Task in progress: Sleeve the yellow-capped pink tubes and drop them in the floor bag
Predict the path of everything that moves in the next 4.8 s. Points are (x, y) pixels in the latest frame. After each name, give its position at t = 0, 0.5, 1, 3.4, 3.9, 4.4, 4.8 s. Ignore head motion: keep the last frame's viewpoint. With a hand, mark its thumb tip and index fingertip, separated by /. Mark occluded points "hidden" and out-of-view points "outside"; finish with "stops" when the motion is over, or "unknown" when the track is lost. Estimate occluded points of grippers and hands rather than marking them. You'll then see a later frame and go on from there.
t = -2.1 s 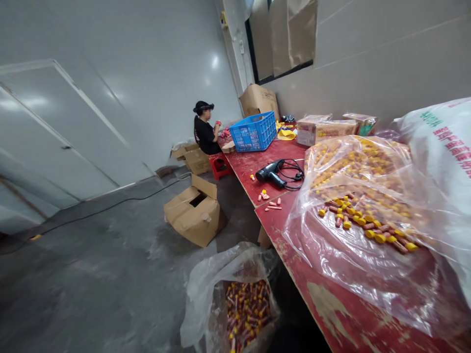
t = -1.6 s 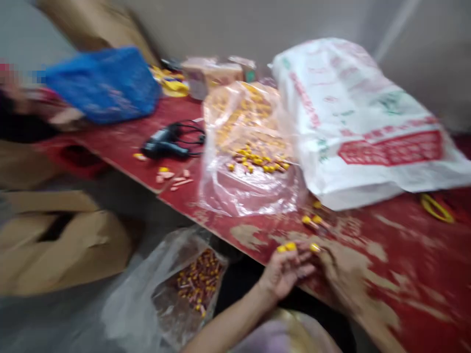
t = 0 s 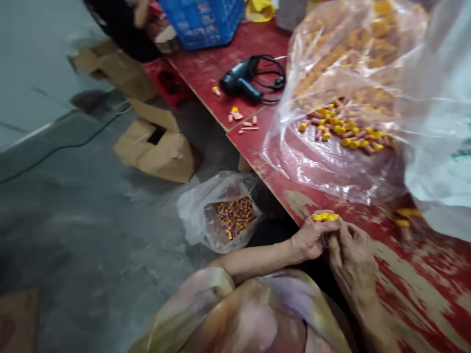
right hand: (332, 237)/(333, 221) (243, 231)/(241, 222) (397, 234)/(402, 233) (422, 238)/(416, 232) unknown

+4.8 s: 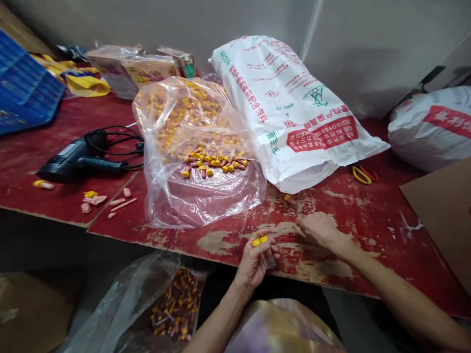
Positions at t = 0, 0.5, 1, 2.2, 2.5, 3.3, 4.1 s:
bunch of sleeved yellow-capped tubes: (264, 251) (267, 249) (266, 254) (162, 306) (152, 350) hidden hidden
sleeved yellow-capped pink tube: hidden (291, 231) (270, 250) hidden hidden hidden hidden
left hand: (272, 242)/(268, 232) (273, 234)/(270, 229) (265, 240)/(266, 236) (166, 284)/(169, 285) (147, 314)/(152, 317) (195, 170)/(193, 170) (204, 190)/(203, 184)
right hand: (299, 227)/(304, 232) (293, 227)/(291, 231) (296, 201)/(298, 200) (177, 314)/(174, 289) (159, 347)/(161, 342) (301, 179)/(297, 175) unknown

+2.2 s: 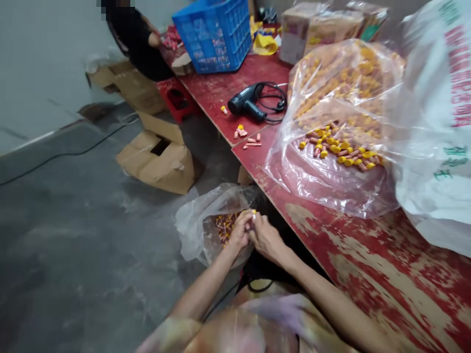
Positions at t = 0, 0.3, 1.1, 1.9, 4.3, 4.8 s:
bunch of sleeved yellow-capped tubes: (249, 221) (229, 237) hidden hidden hidden hidden
yellow-capped pink tube: hidden hidden hidden (340, 145) hidden (389, 246)
left hand: (256, 211)/(255, 212) (234, 217)/(235, 221) (315, 144)/(310, 143) (307, 165)/(310, 159) unknown
right hand: (252, 233)/(254, 217) (238, 240)/(238, 238) (452, 228)/(444, 220) unknown

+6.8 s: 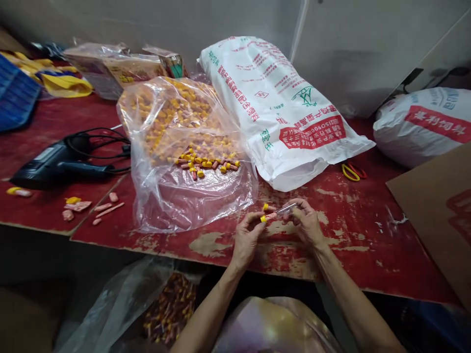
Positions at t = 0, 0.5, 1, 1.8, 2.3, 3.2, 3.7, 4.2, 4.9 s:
yellow-capped pink tube: (268, 218) (271, 230) (270, 208) stops
yellow-capped pink tube: hidden hidden hidden hidden (236, 201) (265, 228) hidden hidden hidden
yellow-capped pink tube: hidden hidden hidden hidden hidden hidden hidden (235, 204) (271, 225)
clear plastic sleeve: (287, 209) (280, 230) (273, 203) (273, 203) hidden hidden hidden hidden hidden
clear plastic sleeve: hidden hidden hidden (309, 180) (273, 216) (273, 230) hidden hidden hidden
left hand: (266, 222)/(264, 215) (265, 230)/(268, 220) (224, 170)/(225, 167) (224, 172)/(226, 169) (237, 203)/(235, 201) (255, 229)/(260, 220) (233, 169)/(236, 170) (237, 206)/(234, 203) (266, 229)/(267, 218)
right hand: (291, 208)/(290, 205) (274, 229)/(273, 224) (292, 196)/(290, 192) (301, 179)/(302, 177) (267, 222)/(267, 218) (265, 230)/(263, 225) (299, 189)/(295, 186) (288, 170)/(289, 167) (275, 230)/(269, 226)

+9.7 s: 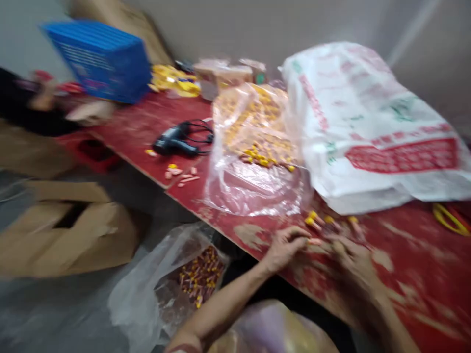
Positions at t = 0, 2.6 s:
left hand: (311, 241)/(314, 241) (273, 210)/(268, 205)
right hand: (336, 243)/(328, 244) (344, 194)/(347, 198)

